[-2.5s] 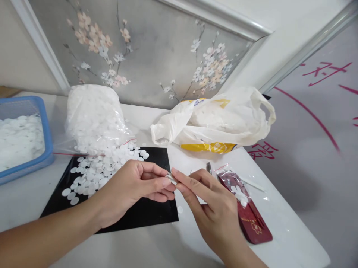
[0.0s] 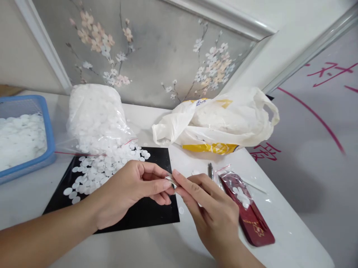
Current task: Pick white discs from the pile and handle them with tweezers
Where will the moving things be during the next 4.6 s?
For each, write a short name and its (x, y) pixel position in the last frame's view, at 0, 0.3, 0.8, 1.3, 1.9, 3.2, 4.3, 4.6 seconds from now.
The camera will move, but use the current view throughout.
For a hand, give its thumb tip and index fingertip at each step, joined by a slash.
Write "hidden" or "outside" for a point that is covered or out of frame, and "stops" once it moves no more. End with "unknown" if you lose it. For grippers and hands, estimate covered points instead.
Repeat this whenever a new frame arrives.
red-handled metal tweezer snips: (193, 199) (193, 200) (194, 200) (193, 180) (194, 168) (201, 182) (192, 189) (190, 191)
small white disc: (169, 179) (169, 180) (169, 181) (175, 187) (166, 175) hidden hidden hidden
left hand: (175, 182)/(175, 186) (174, 183)/(173, 187) (175, 184)/(174, 190) (178, 190)/(178, 193) (170, 172)/(170, 176) (99, 223)/(90, 232) (170, 173)/(170, 175) (171, 176)/(171, 177)
right hand: (183, 187)/(172, 172) (182, 188)/(172, 172) (184, 187)/(173, 174) (181, 175)/(182, 169) (198, 164)/(189, 154) (184, 175)/(186, 174) (184, 183)/(175, 162) (182, 185)/(171, 169)

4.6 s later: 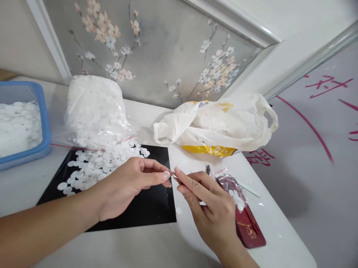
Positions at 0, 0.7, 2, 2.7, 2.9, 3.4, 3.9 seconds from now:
red-handled metal tweezer snips: (191, 192) (194, 198) (191, 196) (191, 200) stops
small white disc: (167, 174) (170, 178) (169, 181) (168, 183) (168, 184) (168, 184) (167, 186)
left hand: (172, 175)/(172, 176) (178, 179)/(174, 182) (175, 181)/(173, 187) (175, 186)/(171, 195) (175, 186)/(171, 197) (174, 186)/(172, 197) (173, 187)/(170, 200)
right hand: (183, 185)/(173, 168) (183, 186)/(173, 172) (183, 188)/(172, 174) (181, 190)/(169, 177) (181, 191)/(169, 177) stops

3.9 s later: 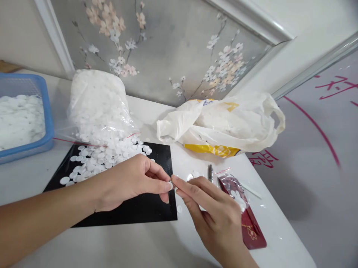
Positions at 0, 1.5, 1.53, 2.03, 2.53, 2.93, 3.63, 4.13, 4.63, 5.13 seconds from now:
red-handled metal tweezer snips: (194, 200) (178, 191) stops
small bunch of white discs: hidden hidden hidden hidden hidden hidden (86, 189) (100, 186) (95, 190) (98, 189)

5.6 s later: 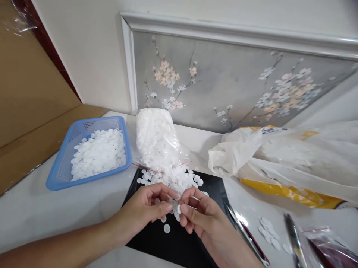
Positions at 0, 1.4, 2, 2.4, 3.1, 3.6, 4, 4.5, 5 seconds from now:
red-handled metal tweezer snips: (248, 235) (300, 241) (277, 254) (278, 256) (279, 258) (287, 249) (280, 252) (278, 257) (279, 257)
small bunch of white discs: (176, 209) (238, 238) (238, 231) (238, 235) (239, 238) (236, 233) (238, 234) stops
left hand: (175, 206)/(178, 201) (255, 232)/(244, 237) (249, 227)/(246, 232) (247, 231)/(245, 236) (248, 235)/(245, 239) (248, 226)/(246, 231) (250, 227)/(244, 234) (245, 233)/(245, 235) (245, 234)/(245, 236)
right hand: (179, 203)/(184, 203) (276, 225)/(256, 196) (263, 243)/(241, 219) (262, 244)/(241, 221) (265, 249)/(243, 225) (268, 235)/(248, 213) (267, 246)/(245, 221) (263, 248)/(242, 224) (264, 248)/(241, 225)

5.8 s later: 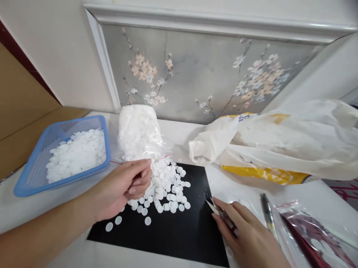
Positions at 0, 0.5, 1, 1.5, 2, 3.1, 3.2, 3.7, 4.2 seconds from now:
red-handled metal tweezer snips: (223, 215) (215, 227) stops
small bunch of white discs: hidden hidden (157, 206) (149, 212) (141, 210) (141, 212) (141, 212) (117, 206) (136, 215)
left hand: (153, 159)/(137, 182) (133, 170)/(138, 179) (143, 197)/(148, 197) (152, 204)/(149, 209) (144, 199)/(147, 204) (148, 196)/(149, 209) (148, 190)/(151, 208) (135, 175)/(125, 192) (148, 192)/(149, 208)
right hand: (218, 212)/(212, 200) (216, 204)/(214, 189) (164, 206)/(160, 211) (149, 206)/(150, 216) (147, 205)/(155, 211) (151, 203)/(159, 213) (151, 202)/(159, 212) (155, 218)/(150, 224) (146, 208)/(153, 223)

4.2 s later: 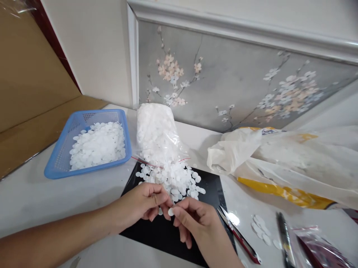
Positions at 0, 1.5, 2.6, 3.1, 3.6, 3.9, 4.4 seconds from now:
red-handled metal tweezer snips: (240, 237) (253, 223) (270, 243) (271, 243) (274, 229) (244, 221) (230, 219)
small bunch of white discs: (159, 211) (185, 207) (211, 208) (212, 207) (211, 200) hidden hidden
small white disc: (171, 212) (206, 217) (234, 218) (235, 219) hidden hidden hidden
left hand: (173, 190)/(170, 206) (209, 216)/(201, 216) (240, 218)/(233, 222) (242, 218)/(237, 224) (242, 210)/(234, 215) (173, 142)/(163, 157) (123, 151)/(121, 156)
right hand: (170, 205)/(173, 221) (242, 217)/(234, 215) (248, 232)/(235, 211) (249, 233)/(234, 215) (257, 216)/(243, 193) (236, 219)/(229, 199) (227, 225)/(213, 210)

